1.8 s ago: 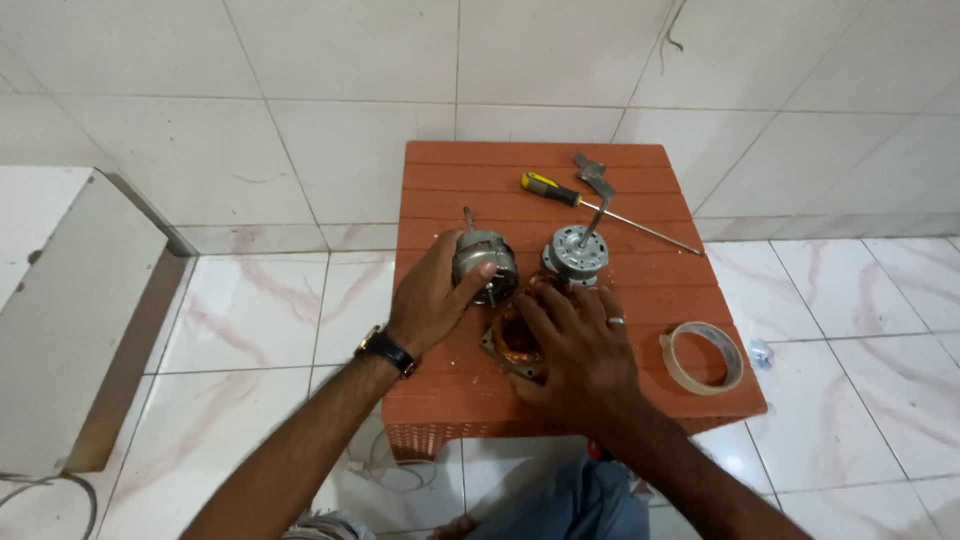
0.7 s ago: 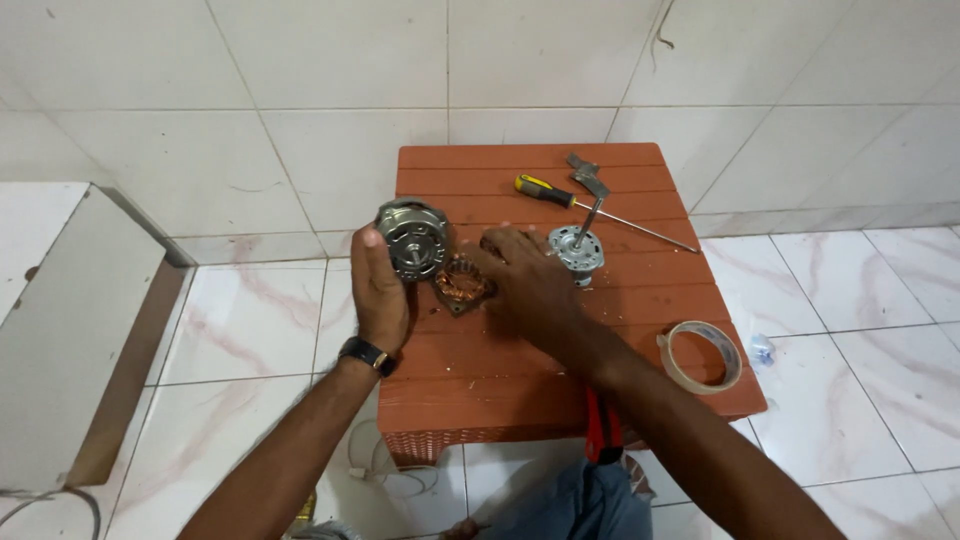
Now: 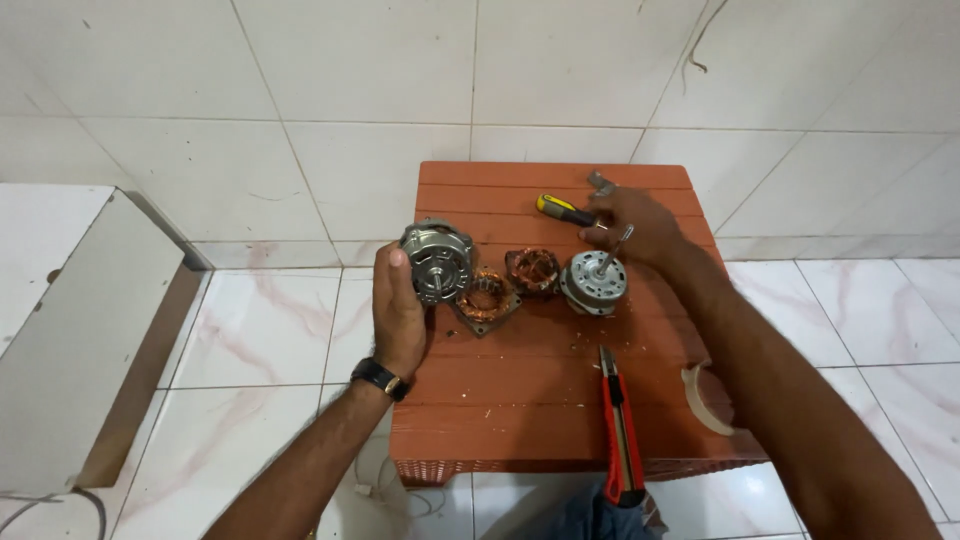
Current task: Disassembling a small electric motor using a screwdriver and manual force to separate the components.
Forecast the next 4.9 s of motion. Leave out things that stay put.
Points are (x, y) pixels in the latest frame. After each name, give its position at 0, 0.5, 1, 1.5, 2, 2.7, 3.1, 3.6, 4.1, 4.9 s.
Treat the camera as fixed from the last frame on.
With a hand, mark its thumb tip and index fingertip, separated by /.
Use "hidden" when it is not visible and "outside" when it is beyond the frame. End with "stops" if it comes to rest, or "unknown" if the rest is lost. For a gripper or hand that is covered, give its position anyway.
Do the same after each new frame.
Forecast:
dark metal electric motor: (437, 262) (434, 262) (492, 297) (571, 373) (545, 329) (548, 329) (547, 324) (561, 340) stops
yellow and black screwdriver: (588, 220) (727, 109) outside (641, 425) (791, 319) (731, 280) outside (784, 495) (663, 492) (661, 498)
red utility knife: (619, 428) (619, 428) (619, 428) (619, 382) (733, 293) (684, 277) (691, 290) stops
left hand: (397, 246)/(429, 242) (432, 259)/(420, 239) (511, 319)/(471, 261) (590, 412)/(567, 342) (563, 344)/(542, 295) (529, 318)/(544, 291) (565, 342)/(532, 295) (570, 369)/(565, 287) (566, 364)/(572, 300) (573, 364)/(576, 305)
right hand: (587, 232)/(592, 220) (709, 133)/(726, 95) outside (631, 459)/(651, 412) (761, 331)/(780, 316) (707, 298)/(725, 297) (929, 486)/outside outside outside/(692, 521) outside/(688, 522)

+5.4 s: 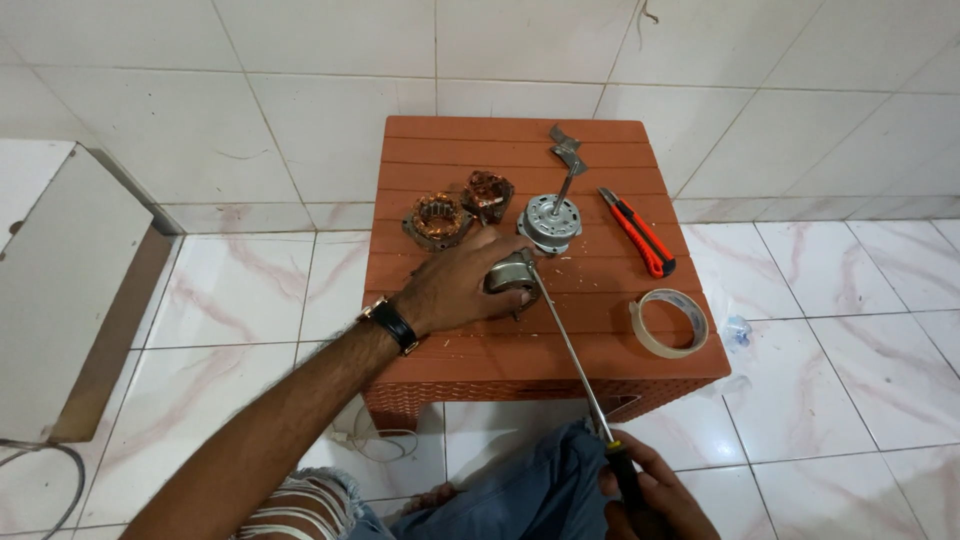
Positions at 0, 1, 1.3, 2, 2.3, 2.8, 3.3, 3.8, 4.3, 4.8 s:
yellow and black screwdriver: (602, 418) (613, 419) (632, 410) (639, 406) (628, 387) (664, 428) (622, 413) (617, 413) stops
right hand: (648, 474)/(607, 435) (649, 470)/(623, 436) (663, 472)/(652, 435) (667, 468)/(657, 430) (683, 457)/(680, 397) (701, 515)/(690, 452) (658, 481)/(646, 426) (654, 481)/(642, 427) stops

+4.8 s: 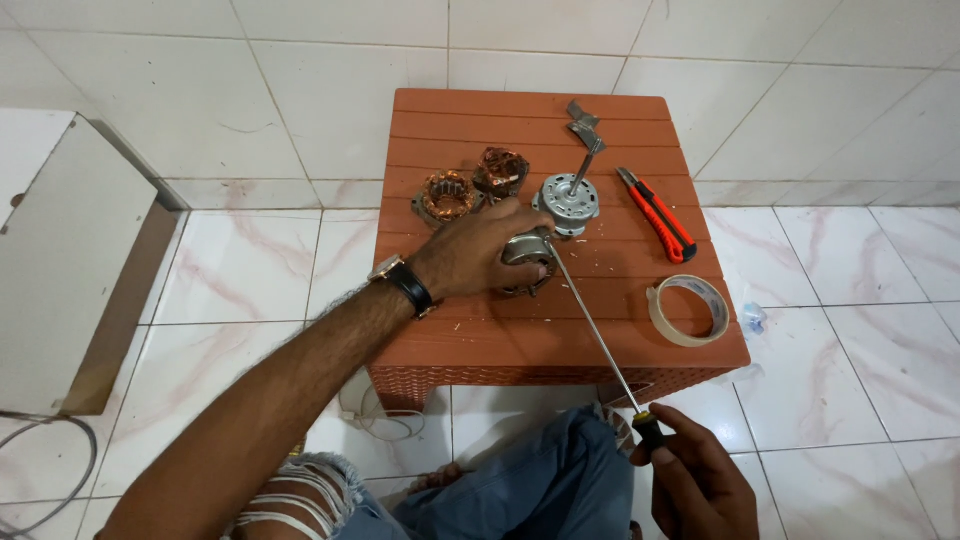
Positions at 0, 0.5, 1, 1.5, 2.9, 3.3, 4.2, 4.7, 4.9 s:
yellow and black screwdriver: (630, 396) (663, 385) (656, 382) (656, 380) (671, 366) (666, 359) (685, 346) stops
right hand: (664, 462)/(656, 412) (727, 451)/(735, 404) (724, 456)/(718, 416) (698, 461)/(724, 418) (719, 434)/(772, 411) (714, 442)/(755, 411) (747, 424)/(793, 382) (742, 417)/(802, 388) (738, 419)/(782, 387)

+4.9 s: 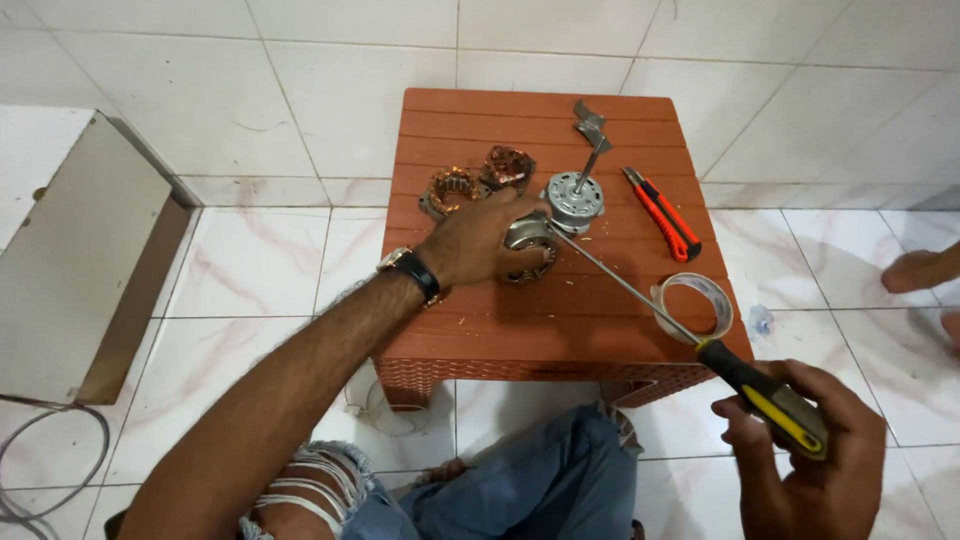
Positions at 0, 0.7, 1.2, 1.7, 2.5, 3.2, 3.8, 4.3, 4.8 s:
right hand: (742, 409)/(786, 378) (760, 410)/(792, 385) (745, 409)/(811, 377) (735, 418)/(775, 379) (723, 423)/(767, 384) (732, 419)/(763, 408) (720, 408)/(767, 394) (729, 410)/(772, 388) (737, 409)/(801, 365)

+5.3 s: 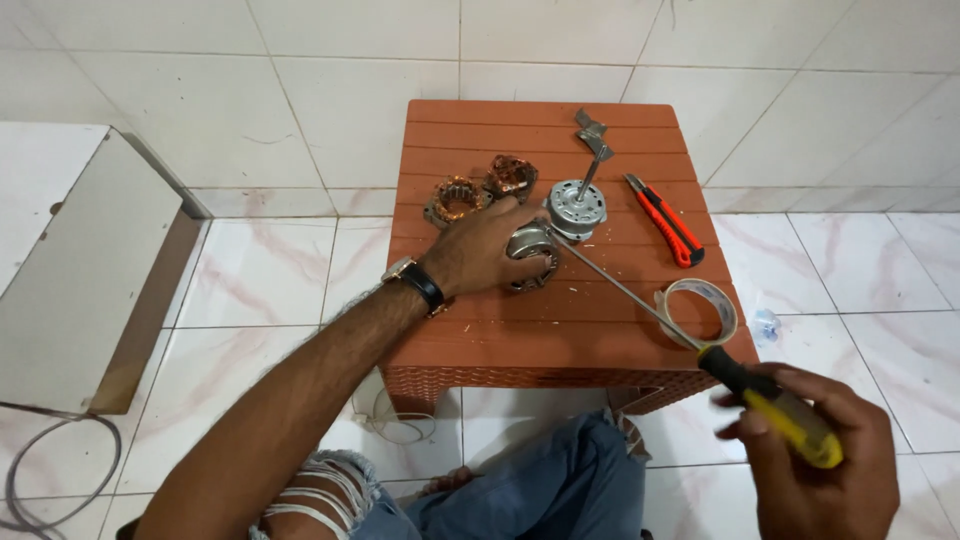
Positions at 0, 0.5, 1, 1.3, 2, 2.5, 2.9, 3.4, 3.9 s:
right hand: (750, 418)/(801, 385) (744, 411)/(807, 371) (773, 416)/(810, 377) (777, 413)/(798, 362) (759, 414)/(797, 361) (745, 402)/(808, 363) (743, 412)/(801, 368) (745, 419)/(794, 390) (760, 429)/(797, 413)

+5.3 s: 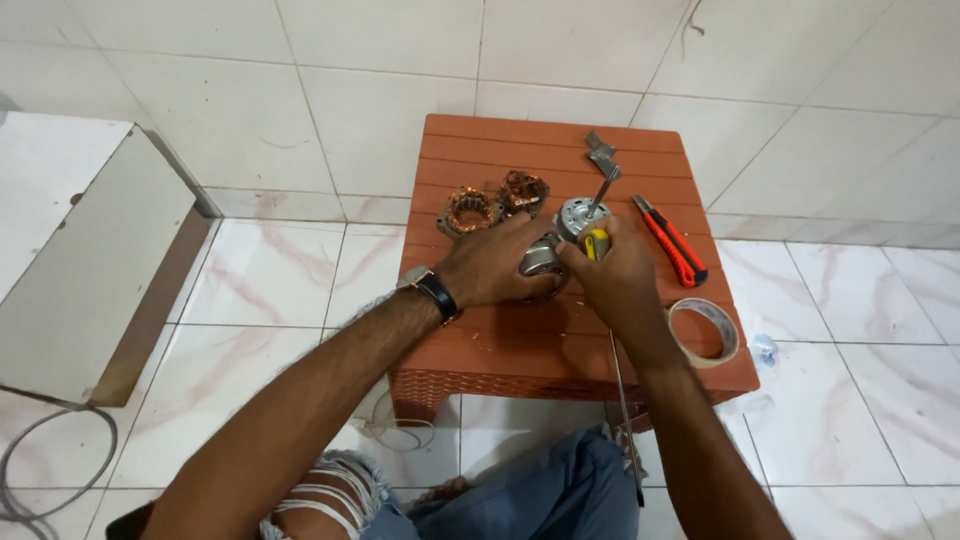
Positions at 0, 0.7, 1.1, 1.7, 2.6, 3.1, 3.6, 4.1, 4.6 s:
dark metal electric motor: (542, 261) (551, 276) (548, 274) (548, 275) (538, 247) (526, 248) (526, 246) (531, 236) (525, 263)
yellow and black screwdriver: (612, 337) (614, 356) (618, 366) (616, 368) (621, 357) (620, 357) (615, 359) (607, 319) (615, 362)
left hand: (558, 279)/(554, 234) (548, 294)/(564, 244) (554, 287)/(562, 240) (557, 296)/(569, 232) (544, 261)/(532, 199) (528, 246)/(516, 202) (532, 235)/(519, 204) (523, 232)/(510, 201) (508, 283)/(524, 203)
right hand: (560, 249)/(585, 245) (577, 270)/(584, 255) (581, 291)/(589, 281) (589, 281)/(594, 277) (608, 269)/(613, 267) (610, 270)/(614, 267) (605, 271)/(610, 267) (559, 309)/(568, 283) (577, 302)/(584, 283)

